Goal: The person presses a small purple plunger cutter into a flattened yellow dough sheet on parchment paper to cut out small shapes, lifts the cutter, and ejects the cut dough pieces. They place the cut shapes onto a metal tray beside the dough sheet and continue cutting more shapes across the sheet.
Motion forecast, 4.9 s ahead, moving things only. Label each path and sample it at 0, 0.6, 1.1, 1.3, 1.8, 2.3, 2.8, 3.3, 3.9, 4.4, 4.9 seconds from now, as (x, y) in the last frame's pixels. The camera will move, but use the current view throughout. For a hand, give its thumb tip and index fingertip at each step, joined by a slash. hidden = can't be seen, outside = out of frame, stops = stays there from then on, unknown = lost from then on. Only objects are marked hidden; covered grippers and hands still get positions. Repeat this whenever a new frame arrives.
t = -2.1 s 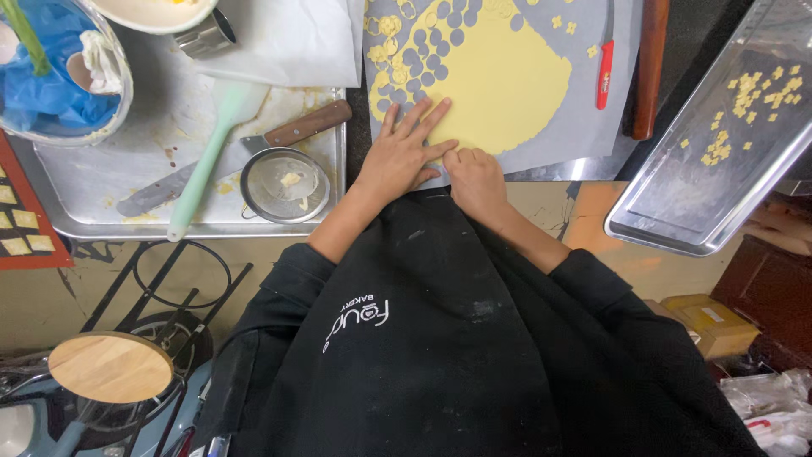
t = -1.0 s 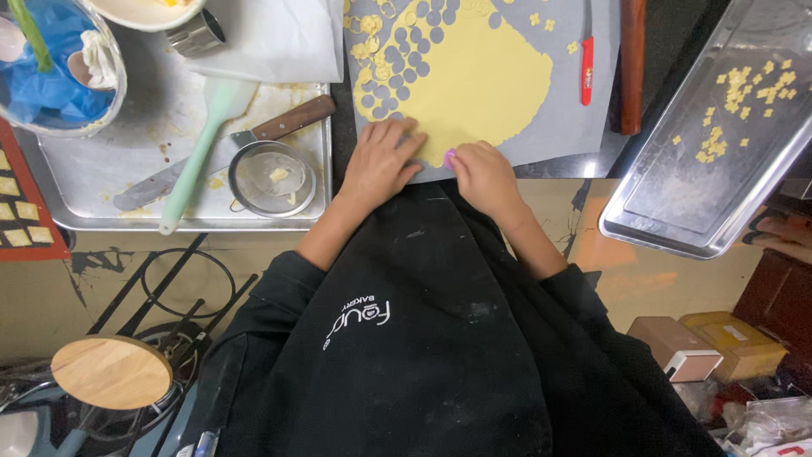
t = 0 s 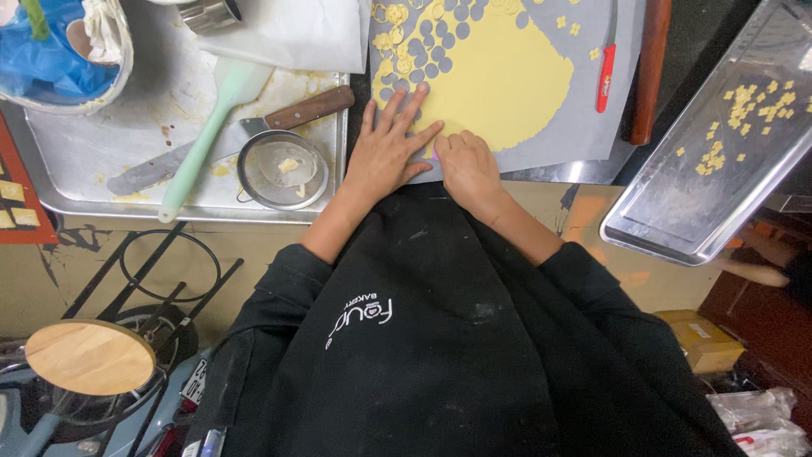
small purple plunger cutter: (436, 151) (456, 157) (474, 163) (453, 158) (413, 148) (417, 138) (421, 149) (489, 157) (510, 160) (536, 144) (534, 149)
left hand: (426, 172)/(441, 124) (425, 178)/(439, 128) (422, 188)/(436, 138) (425, 179)/(432, 132) (409, 175)/(416, 120) (413, 171)/(422, 114) (415, 177)/(425, 122) (440, 177)/(446, 127) (492, 166)/(490, 159) (427, 145)/(426, 140) (445, 172)/(450, 150)
right hand: (445, 157)/(443, 150) (440, 161)/(438, 155) (477, 156)/(476, 168) (456, 158)/(457, 164) (418, 149)/(424, 149) (425, 148)/(423, 137) (429, 156)/(429, 150) (494, 150)/(485, 161) (517, 156)/(511, 169) (544, 138)/(534, 150) (537, 146)/(535, 150)

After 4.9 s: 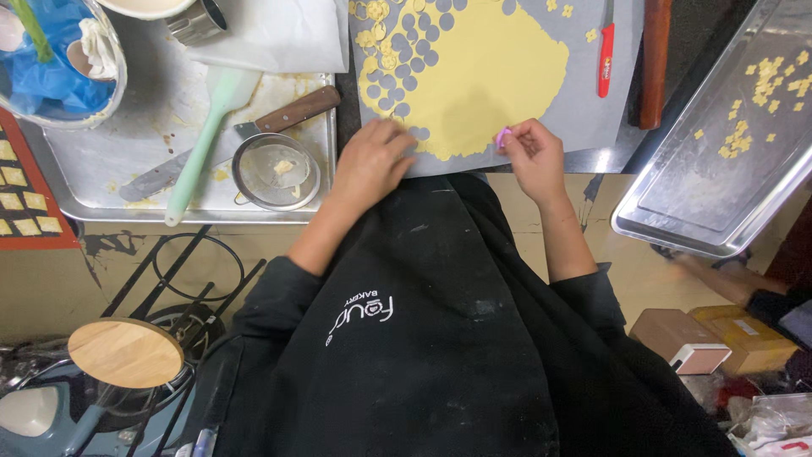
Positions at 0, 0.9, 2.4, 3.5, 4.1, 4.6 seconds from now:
small purple plunger cutter: (504, 137) (450, 140) (445, 143) (424, 137) (416, 136) (436, 141)
left hand: (410, 164)/(412, 142) (418, 170)/(408, 89) (415, 173)/(444, 117) (396, 172)/(414, 107) stops
right hand: (506, 134)/(504, 138) (452, 143)/(457, 139) (454, 149)/(453, 146) (426, 140)/(433, 141) (426, 141)/(422, 138) (441, 143)/(442, 149)

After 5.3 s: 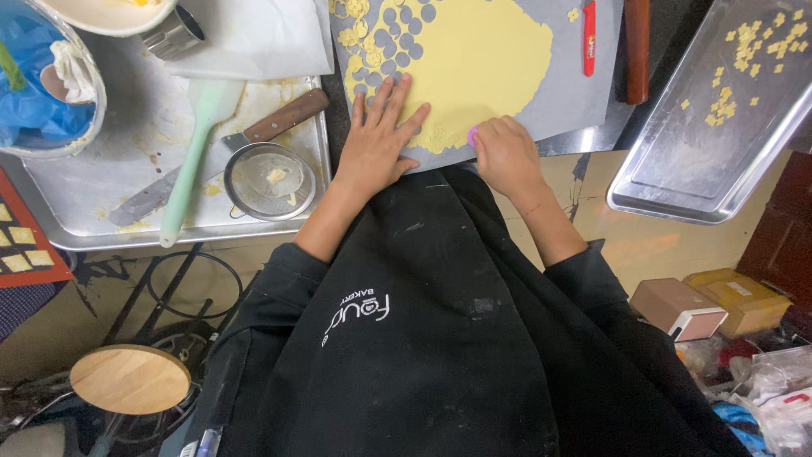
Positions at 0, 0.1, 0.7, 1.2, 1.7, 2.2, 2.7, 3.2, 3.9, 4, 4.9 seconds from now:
small purple plunger cutter: (473, 136) (467, 136) (461, 137) (466, 133) (500, 129) (475, 126) (470, 119) (476, 122) (492, 113) (499, 107) (486, 110)
left hand: (411, 170)/(428, 105) (412, 170)/(428, 105) (410, 168)/(427, 102) (415, 169)/(431, 103) (416, 172)/(434, 106) (413, 169)/(429, 102) (405, 158)/(421, 88) (408, 167)/(423, 99) stops
right hand: (475, 139)/(477, 140) (469, 139)/(472, 140) (471, 142)/(467, 140) (473, 138)/(472, 141) (504, 130)/(505, 134) (480, 129)/(483, 130) (479, 123)/(476, 120) (485, 127)/(481, 130) (496, 113)/(497, 117) (504, 106)/(502, 112) (492, 111)/(494, 114)

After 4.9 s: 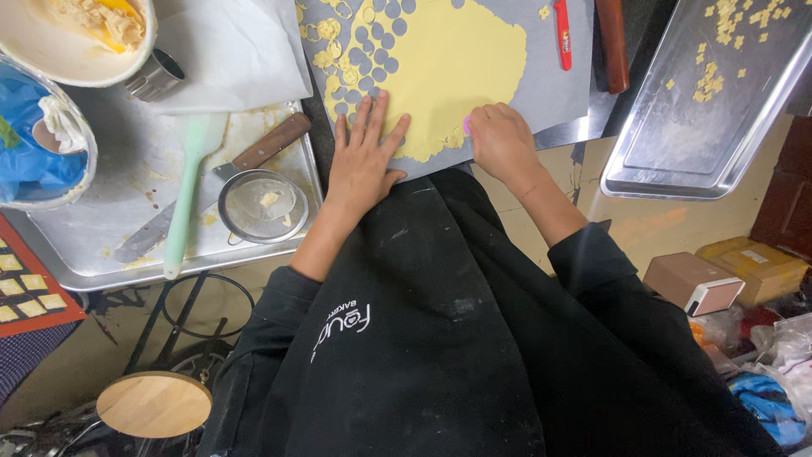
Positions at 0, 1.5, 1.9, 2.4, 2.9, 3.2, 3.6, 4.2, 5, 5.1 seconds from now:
small purple plunger cutter: (467, 126) (511, 129) (505, 123) (488, 119) (482, 115) (480, 118) (512, 124) (504, 111) stops
right hand: (473, 126)/(475, 129) (517, 126)/(517, 134) (507, 122)/(511, 128) (490, 118)/(497, 123) (490, 118)/(487, 117) (491, 122)/(488, 120) (518, 123)/(519, 131) (507, 114)/(512, 115) (507, 108)/(503, 104) (510, 108)/(506, 105)

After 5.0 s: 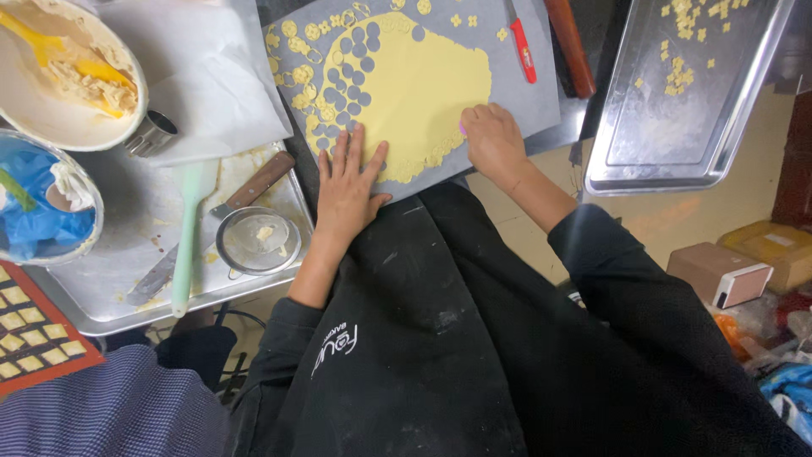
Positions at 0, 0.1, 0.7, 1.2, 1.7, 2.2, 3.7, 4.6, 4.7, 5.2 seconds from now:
small purple plunger cutter: (463, 128) (465, 130) (486, 116) (472, 113) (469, 108) (469, 110) (482, 97) (518, 82) (522, 80) (529, 69)
left hand: (385, 202)/(383, 142) (389, 203)/(387, 144) (391, 207)/(390, 149) (389, 203)/(386, 144) (384, 193)/(381, 133) (384, 197)/(381, 137) (390, 201)/(389, 142) (514, 91)/(518, 79) (519, 86)/(519, 79) (522, 80)/(518, 75)
right hand: (471, 131)/(468, 127) (474, 130)/(470, 128) (489, 116)/(493, 120) (478, 116)/(481, 116) (478, 110)/(476, 108) (481, 115)/(475, 110) (487, 98)/(493, 98) (518, 90)/(521, 78) (521, 88)/(526, 79) (530, 77)/(533, 71)

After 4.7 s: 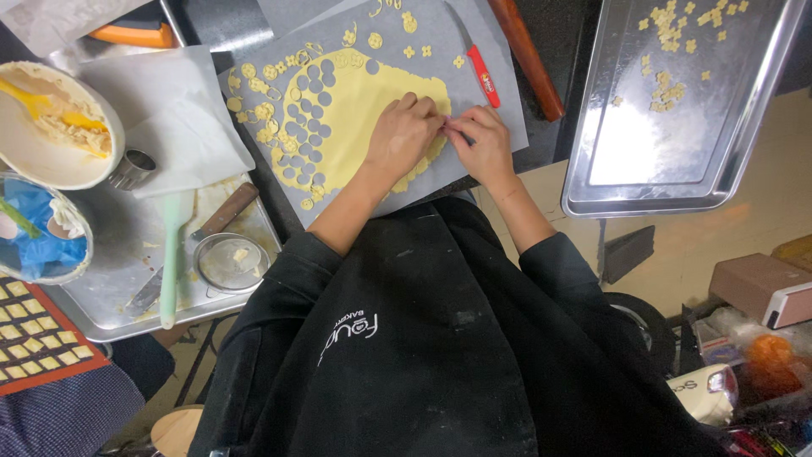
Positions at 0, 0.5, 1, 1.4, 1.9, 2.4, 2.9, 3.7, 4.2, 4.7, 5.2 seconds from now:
small purple plunger cutter: (444, 124) (449, 114) (447, 113) (448, 109) (451, 123) (438, 128) (449, 114) (425, 115) (432, 111) (439, 99) (442, 94)
left hand: (439, 131)/(440, 123) (442, 125)/(440, 120) (440, 122)/(436, 123) (445, 120)/(440, 119) (444, 133)/(443, 130) (420, 152)/(417, 108) (409, 141)/(406, 102) (401, 144)/(410, 117) (418, 122)/(422, 109) (433, 108)/(428, 108) (431, 104)/(431, 104)
right hand: (446, 131)/(449, 122) (452, 121)/(454, 116) (453, 120)/(452, 117) (457, 120)/(452, 116) (459, 129)/(454, 123) (445, 133)/(442, 129) (448, 112)/(450, 108) (430, 118)/(429, 113) (438, 122)/(439, 110) (441, 108)/(441, 100) (449, 100)/(448, 103)

